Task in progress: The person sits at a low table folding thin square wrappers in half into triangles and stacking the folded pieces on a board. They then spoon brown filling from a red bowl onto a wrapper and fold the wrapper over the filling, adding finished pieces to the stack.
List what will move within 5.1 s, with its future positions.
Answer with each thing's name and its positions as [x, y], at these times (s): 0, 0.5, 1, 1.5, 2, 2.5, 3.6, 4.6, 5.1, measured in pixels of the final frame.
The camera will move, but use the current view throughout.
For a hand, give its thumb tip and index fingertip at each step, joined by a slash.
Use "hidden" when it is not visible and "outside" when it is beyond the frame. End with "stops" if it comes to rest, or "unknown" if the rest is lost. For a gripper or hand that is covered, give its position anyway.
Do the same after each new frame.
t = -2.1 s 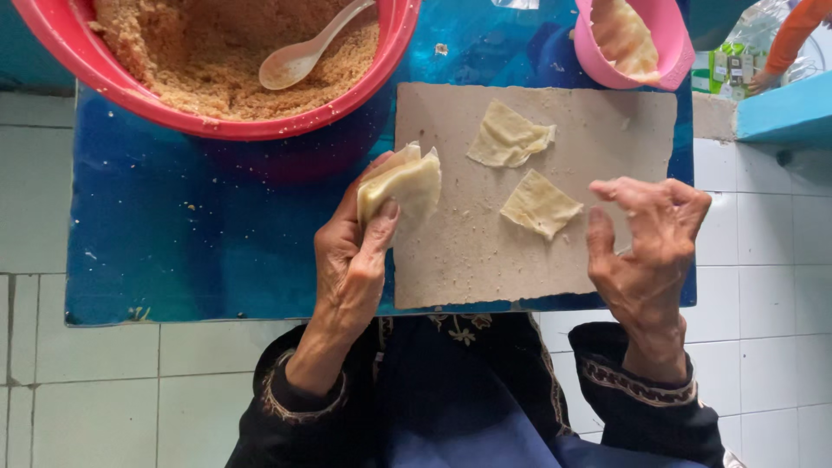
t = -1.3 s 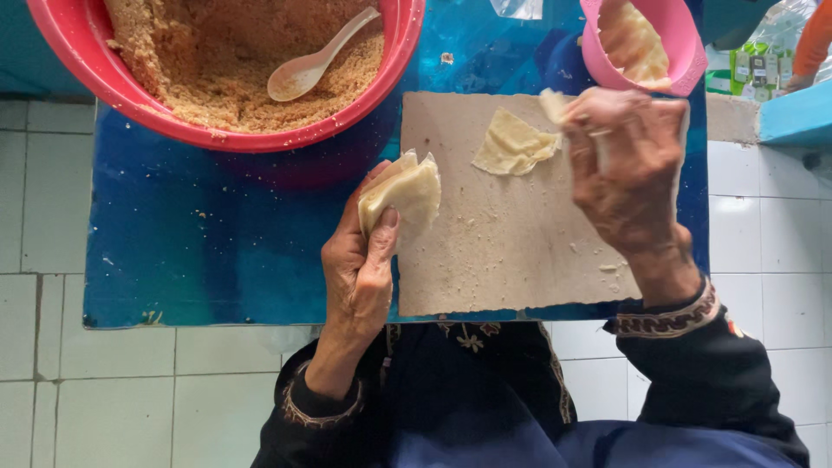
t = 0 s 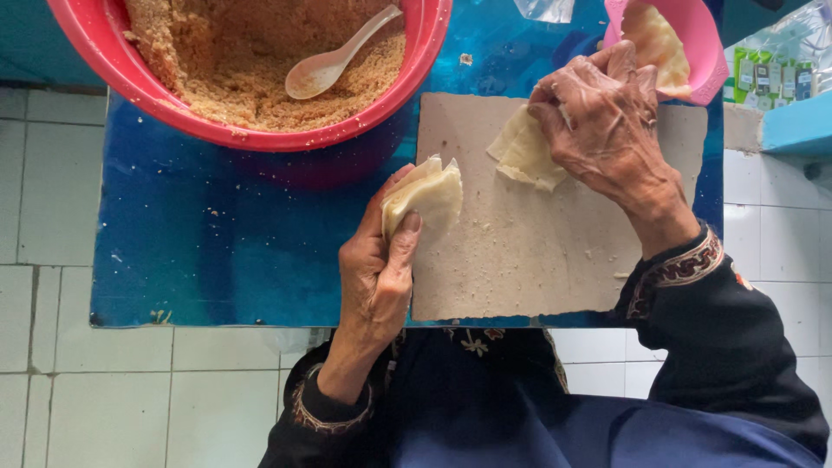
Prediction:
stack of thin wrappers: [424, 196] [424, 196] [424, 197] [424, 198] [421, 197] [424, 207] [429, 207] [436, 211] [434, 216]
thin pale folded wrapper: [529, 148] [520, 136] [519, 135] [511, 130] [507, 148] [527, 161] stops
left hand: [418, 216]/[410, 171] [417, 216]/[411, 171] [417, 213]/[413, 168] [419, 216]/[412, 169] [417, 216]/[412, 170] [399, 223]/[415, 170] [423, 227]/[442, 179] [447, 237]/[446, 175] [455, 239]/[447, 178]
right hand: [537, 112]/[543, 110] [543, 133]/[542, 125] [531, 151]/[541, 141] [517, 154]/[534, 147] [525, 172]/[533, 161] [530, 185]/[526, 174] [445, 227]/[449, 212] [457, 218]/[459, 203] [459, 221]/[472, 200]

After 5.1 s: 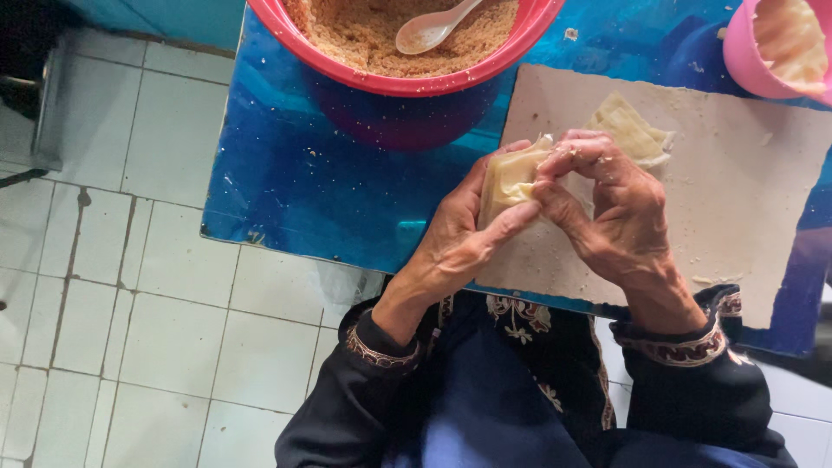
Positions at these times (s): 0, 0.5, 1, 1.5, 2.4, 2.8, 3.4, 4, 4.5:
thin pale folded wrapper: [523, 185] [542, 189] [537, 173] [635, 155] [678, 226] [687, 226] [625, 157] [632, 155] [632, 155]
thin pale folded wrapper: hidden hidden hidden hidden hidden hidden hidden [526, 199] [560, 196]
left hand: [530, 207]/[530, 148] [527, 199]/[539, 155] [529, 201]/[533, 139] [507, 192]/[518, 133] [497, 191]/[506, 138] [497, 193]/[505, 138] [500, 190]/[511, 138] [507, 201]/[522, 133] [511, 208]/[525, 141]
right hand: [537, 191]/[554, 170] [568, 181]/[575, 164] [535, 204]/[549, 180] [701, 151]/[692, 141] [698, 229]/[698, 193] [710, 231]/[732, 190] [647, 156]/[658, 119] [595, 187]/[602, 158] [597, 206]/[603, 186]

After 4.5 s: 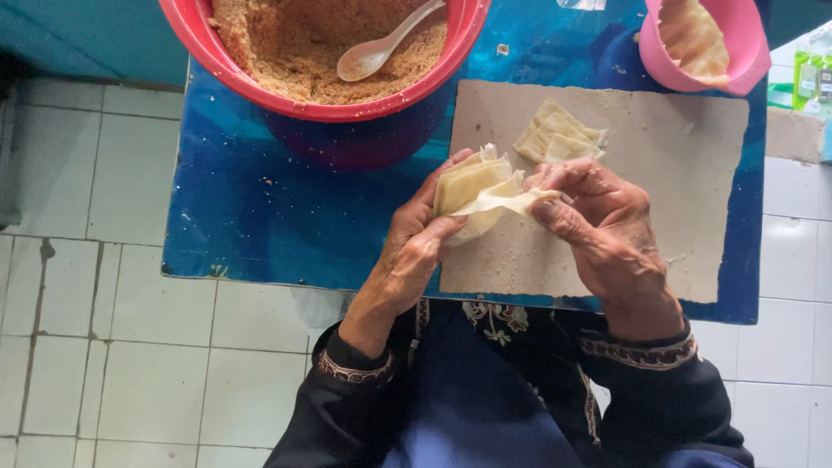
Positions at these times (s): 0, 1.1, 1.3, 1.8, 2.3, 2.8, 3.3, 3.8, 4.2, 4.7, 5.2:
thin pale folded wrapper: [507, 202] [484, 202] [483, 202] [487, 206] [603, 217] [590, 181] [581, 189] [576, 192] [575, 188] [568, 183] [602, 173]
left hand: [464, 218]/[471, 154] [477, 207]/[451, 141] [475, 206]/[446, 137] [474, 204]/[442, 139] [470, 205]/[437, 138] [471, 205]/[438, 138] [473, 206]/[441, 138] [472, 204]/[441, 139] [472, 204]/[441, 139] [478, 205]/[451, 138] [443, 183]/[465, 142]
right hand: [539, 208]/[543, 189] [480, 241]/[500, 204] [481, 248]/[490, 238] [498, 232]/[516, 225] [645, 202]/[647, 183] [564, 184]/[580, 165] [575, 205]/[594, 177] [573, 170]/[587, 160] [583, 168]/[592, 162] [558, 180]/[563, 169] [465, 242]/[461, 210]

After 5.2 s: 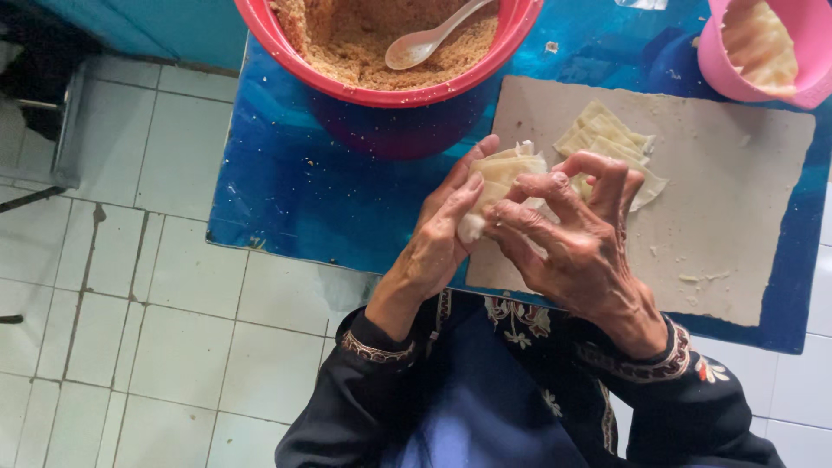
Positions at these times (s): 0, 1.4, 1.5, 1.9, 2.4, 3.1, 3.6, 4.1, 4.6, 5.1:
thin pale folded wrapper: [476, 221] [683, 171] [659, 150] [617, 189] [606, 178] [641, 188] stops
thin pale folded wrapper: hidden hidden hidden hidden hidden hidden [519, 201] [520, 194] [533, 181] [534, 185]
left hand: [473, 178]/[498, 139] [489, 187]/[488, 150] [490, 187]/[492, 149] [491, 187]/[491, 150] [474, 178]/[497, 148] [489, 197]/[500, 146] [505, 220]/[508, 142] [517, 213]/[510, 146] [525, 220]/[509, 140] [520, 215]/[508, 133]
right hand: [490, 239]/[488, 206] [675, 187]/[691, 171] [653, 170]/[665, 162] [616, 207]/[612, 195] [592, 208]/[595, 195] [507, 223]/[515, 203] [539, 210]/[535, 200] [549, 191]/[543, 180] [559, 182]/[571, 163] [552, 191]/[574, 163]

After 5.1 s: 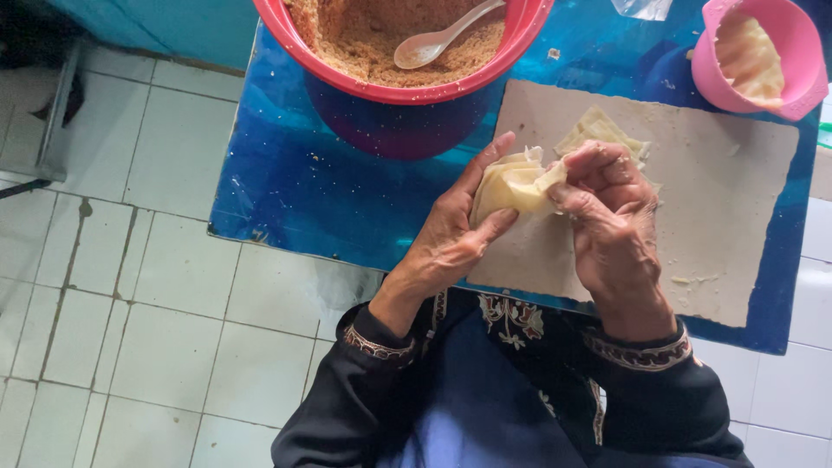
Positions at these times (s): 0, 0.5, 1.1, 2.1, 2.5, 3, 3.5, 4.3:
stack of thin wrappers: [504, 186] [503, 187] [529, 245] [500, 180] [504, 180] [508, 177] stops
thin pale folded wrapper: [536, 186] [533, 188] [609, 263] [689, 283] [697, 288] [693, 290] [731, 217] [650, 201]
left hand: [522, 214]/[511, 135] [522, 217]/[512, 135] [562, 277]/[534, 198] [522, 196]/[493, 137] [531, 196]/[500, 137] [535, 194]/[505, 135] [538, 193]/[511, 136] [545, 192]/[518, 135]
right hand: [553, 192]/[575, 165] [548, 206]/[567, 173] [601, 276]/[633, 245] [686, 300]/[707, 282] [655, 325]/[676, 311] [652, 320]/[666, 307] [760, 208]/[747, 211] [690, 179]/[699, 177]

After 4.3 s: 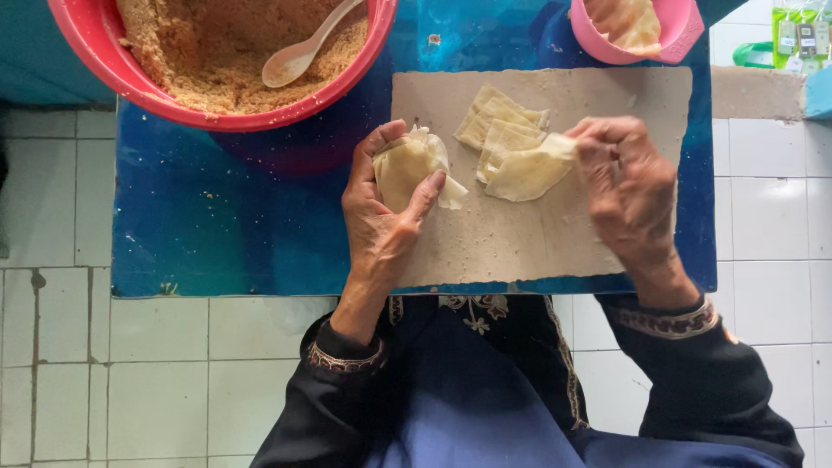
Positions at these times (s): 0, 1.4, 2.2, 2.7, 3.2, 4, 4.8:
thin pale folded wrapper: [534, 170] [515, 174] stops
thin pale folded wrapper: hidden [539, 186] [539, 189] [533, 199] [536, 197] [538, 187] [598, 218]
left hand: [444, 179]/[404, 128] [444, 169]/[429, 132] stops
right hand: [575, 139]/[584, 136] [588, 159]/[555, 164] [539, 209]/[535, 193] [520, 221]/[524, 184] [559, 202]/[559, 183] [538, 208]/[544, 202] [629, 204]/[627, 193]

